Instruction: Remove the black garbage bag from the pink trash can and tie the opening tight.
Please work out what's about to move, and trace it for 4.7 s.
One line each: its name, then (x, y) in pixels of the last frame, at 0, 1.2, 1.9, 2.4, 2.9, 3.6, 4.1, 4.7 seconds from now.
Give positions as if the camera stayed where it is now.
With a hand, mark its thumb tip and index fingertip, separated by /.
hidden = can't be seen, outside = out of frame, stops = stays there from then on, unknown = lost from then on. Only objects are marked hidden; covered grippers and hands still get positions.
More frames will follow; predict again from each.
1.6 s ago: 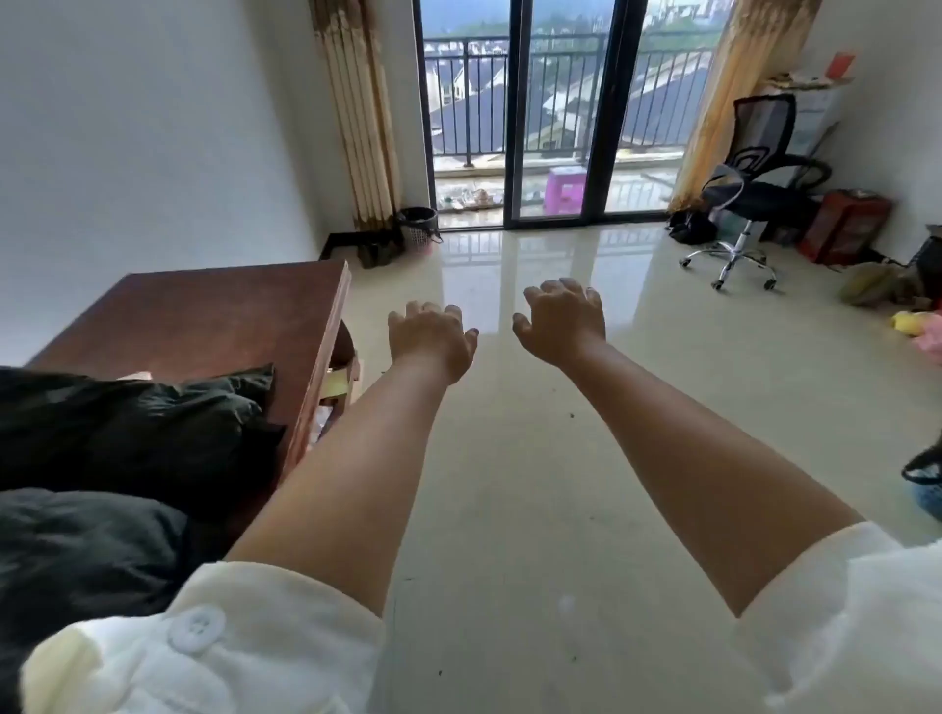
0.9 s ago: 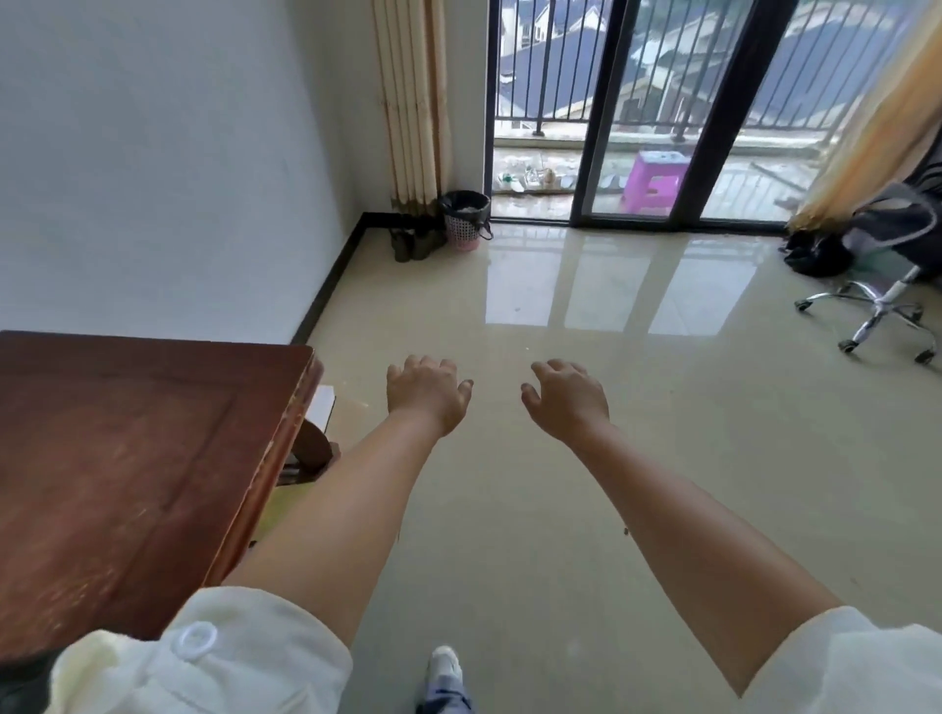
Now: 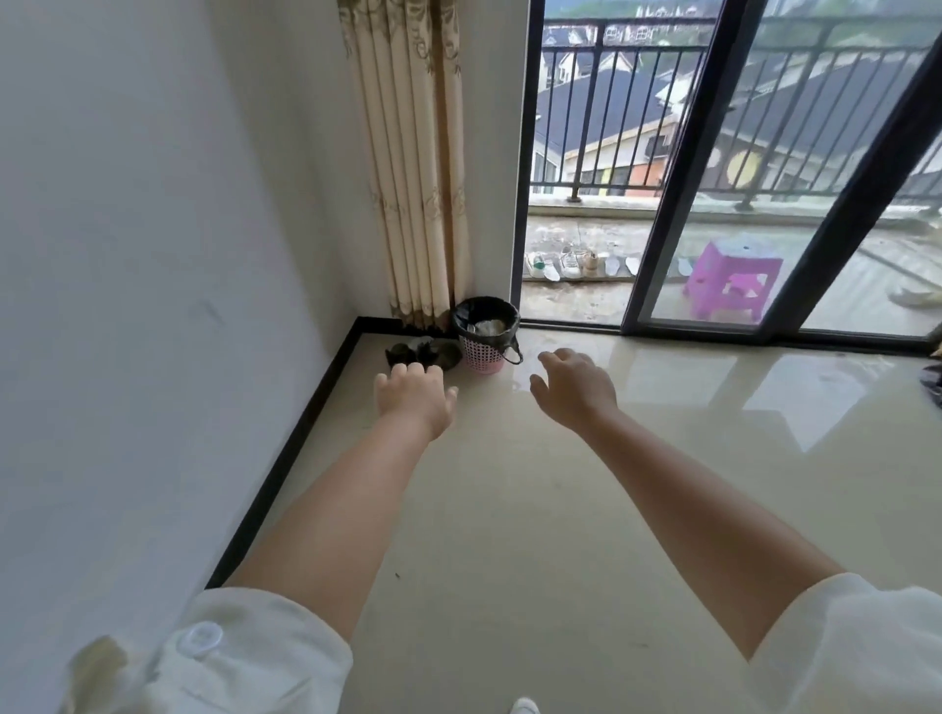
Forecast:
left hand: (453, 385)/(429, 378) (459, 273)/(453, 277) (473, 338)/(473, 341) (472, 341)/(472, 341) (476, 342)/(476, 341) (452, 320)/(451, 318) (453, 304)/(459, 303) (462, 303)/(454, 312)
right hand: (536, 373)/(545, 363) (495, 288)/(499, 294) (492, 357)/(503, 353) (493, 349)/(501, 346) (500, 328)/(501, 330) (505, 319)/(508, 324) (529, 318)/(536, 320) (517, 308)/(513, 312)

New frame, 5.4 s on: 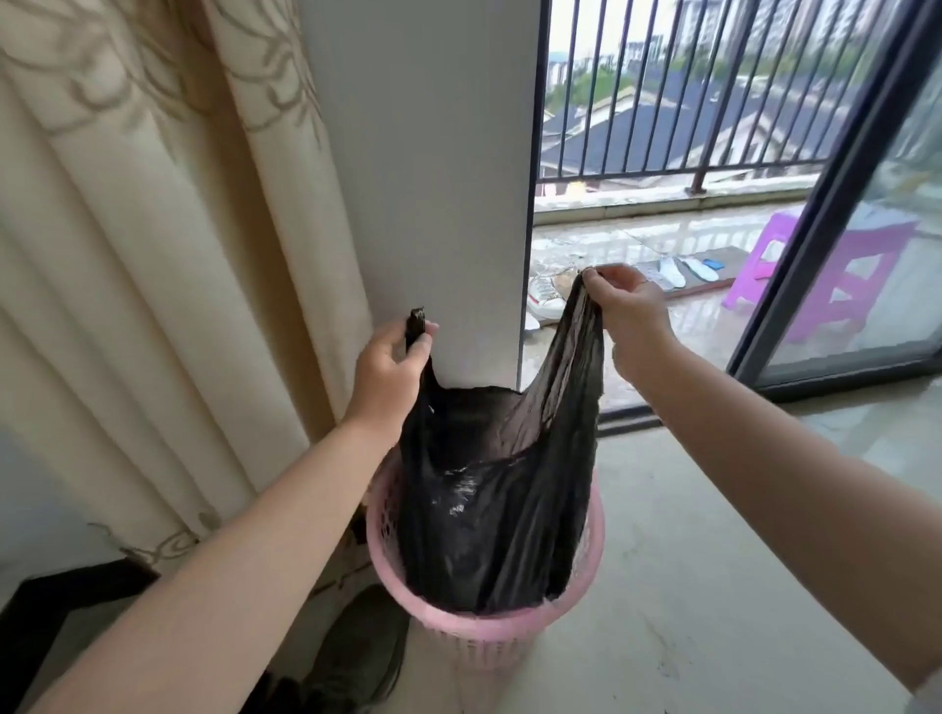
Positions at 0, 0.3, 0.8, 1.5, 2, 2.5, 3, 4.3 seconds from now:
black garbage bag: (493, 508) (531, 424) (885, 567) outside outside outside outside outside
left hand: (426, 333)/(436, 327) (485, 119)/(506, 114) outside (895, 703)/(801, 571) (866, 693)/(875, 689) (744, 618)/(741, 622) (748, 640)/(750, 652) outside
right hand: (583, 274)/(586, 280) (771, 29)/(770, 20) outside (917, 710)/outside outside (908, 661)/(907, 674) (823, 642)/(838, 662) outside

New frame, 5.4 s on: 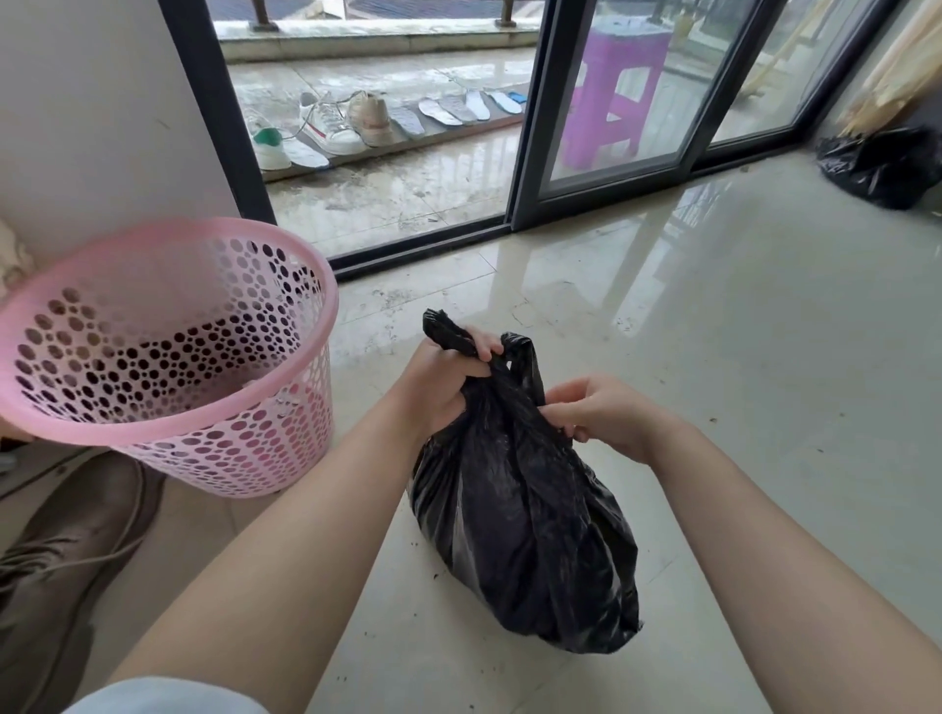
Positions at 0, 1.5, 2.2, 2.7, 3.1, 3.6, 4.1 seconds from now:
black garbage bag: (523, 515) (502, 519) (510, 523) (520, 493) (521, 499) (545, 493) (523, 554)
left hand: (483, 378)/(487, 366) (405, 383)/(388, 430) (441, 420)/(447, 440) (416, 359)/(439, 379) (428, 389)/(426, 423) (502, 356)/(526, 371) (520, 472)/(499, 467)
right hand: (534, 419)/(522, 427) (581, 439)/(596, 424) (594, 467)/(593, 507) (582, 383)/(577, 388) (573, 409)/(569, 423) (600, 381)/(584, 393) (574, 421)/(578, 424)

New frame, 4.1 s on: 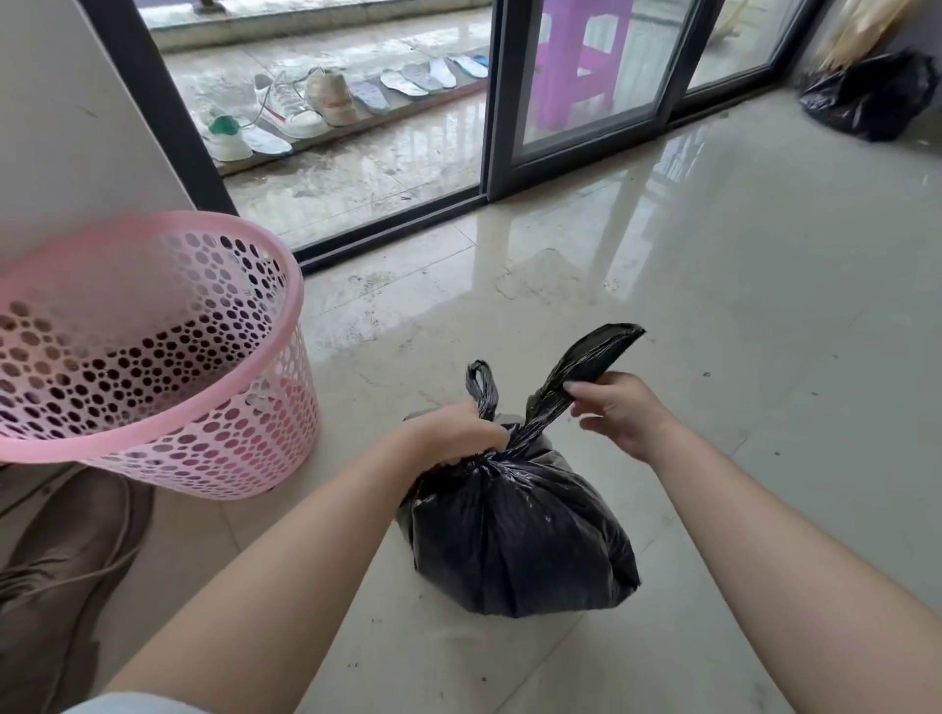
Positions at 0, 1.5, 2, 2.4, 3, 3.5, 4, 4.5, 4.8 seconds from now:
black garbage bag: (518, 527) (510, 482) (486, 457) (488, 458) (500, 519) (478, 518) (477, 532) (472, 544) (472, 542)
left hand: (508, 445)/(486, 442) (473, 374)/(474, 405) (456, 380)/(469, 391) (478, 432)/(447, 411) (465, 451)/(439, 415) (427, 393)/(446, 386) (441, 433)/(441, 423) (477, 446)/(479, 434) (446, 367)/(470, 372)
right hand: (561, 388)/(564, 391) (499, 355)/(519, 388) (487, 450)/(498, 483) (526, 438)/(546, 466) (509, 445)/(471, 432) (490, 420)/(499, 435) (496, 466)/(517, 465) (495, 439)/(479, 433) (510, 416)/(511, 423)

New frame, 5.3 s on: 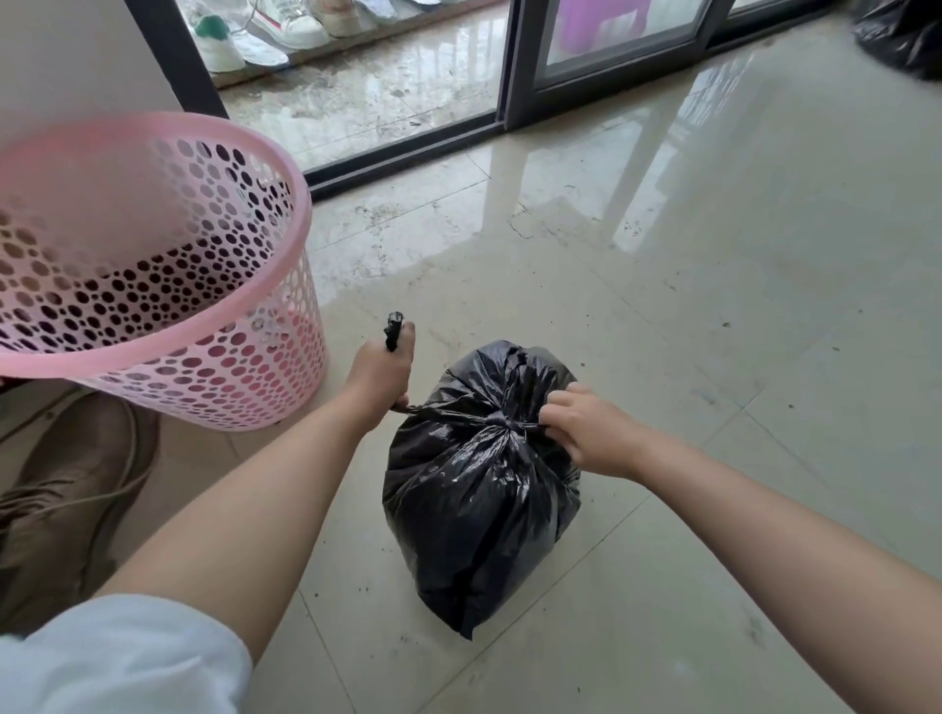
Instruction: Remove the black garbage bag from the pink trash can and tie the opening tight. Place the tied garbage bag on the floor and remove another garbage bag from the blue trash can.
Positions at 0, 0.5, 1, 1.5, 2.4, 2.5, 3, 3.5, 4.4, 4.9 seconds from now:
black garbage bag: (483, 483) (480, 479) (485, 483) (532, 334) hidden hidden hidden hidden hidden outside
left hand: (411, 321)/(404, 361) (436, 300)/(432, 310) (543, 181)/(511, 202) outside unknown
right hand: (549, 426)/(561, 439) (554, 429)/(561, 444) (558, 325)/(555, 304) outside unknown

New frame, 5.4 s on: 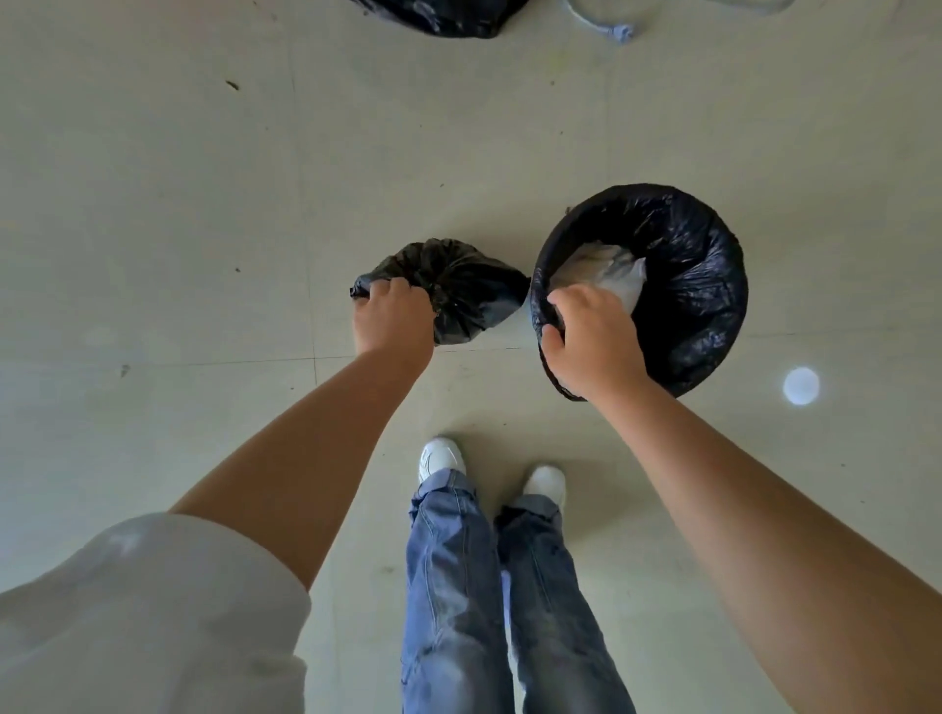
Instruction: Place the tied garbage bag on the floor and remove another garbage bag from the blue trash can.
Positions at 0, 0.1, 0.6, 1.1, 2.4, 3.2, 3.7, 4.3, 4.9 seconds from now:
black garbage bag: (453, 290) (456, 289) (431, 310) stops
black garbage bag: (642, 287) (642, 287) (642, 287) (642, 287) (623, 298) (623, 294) (618, 297) (623, 289) (629, 304)
left hand: (415, 312)/(405, 299) (434, 311)/(419, 290) (664, 421)/(640, 398) (642, 429)/(634, 410) (634, 396)/(620, 386) (666, 393)/(632, 393) (589, 397)/(584, 377) (612, 377)/(619, 350) (605, 346)/(600, 355)
right hand: (554, 318)/(558, 304) (577, 314)/(582, 296) (799, 392)/(779, 364) (689, 409)/(682, 391) (639, 369)/(640, 369) (680, 330)/(680, 340) (729, 337)/(726, 319) (725, 329)/(722, 320) (769, 283)/(772, 299)

